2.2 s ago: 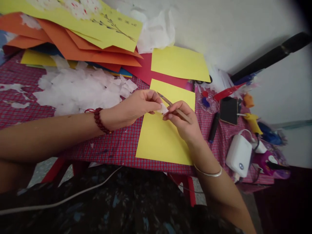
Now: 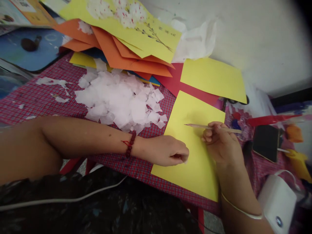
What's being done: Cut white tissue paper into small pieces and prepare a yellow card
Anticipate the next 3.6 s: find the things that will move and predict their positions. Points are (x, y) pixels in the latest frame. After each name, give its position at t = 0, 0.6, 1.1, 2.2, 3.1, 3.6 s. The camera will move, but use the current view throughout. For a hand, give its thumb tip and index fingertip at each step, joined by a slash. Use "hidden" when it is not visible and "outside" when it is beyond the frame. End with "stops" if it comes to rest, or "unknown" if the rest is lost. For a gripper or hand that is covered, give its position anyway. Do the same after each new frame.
right hand: (215, 124)/(211, 126) (215, 125)/(211, 126) (215, 125)/(211, 125) (214, 125)/(211, 126) (215, 123)/(211, 126) (225, 120)/(211, 125)

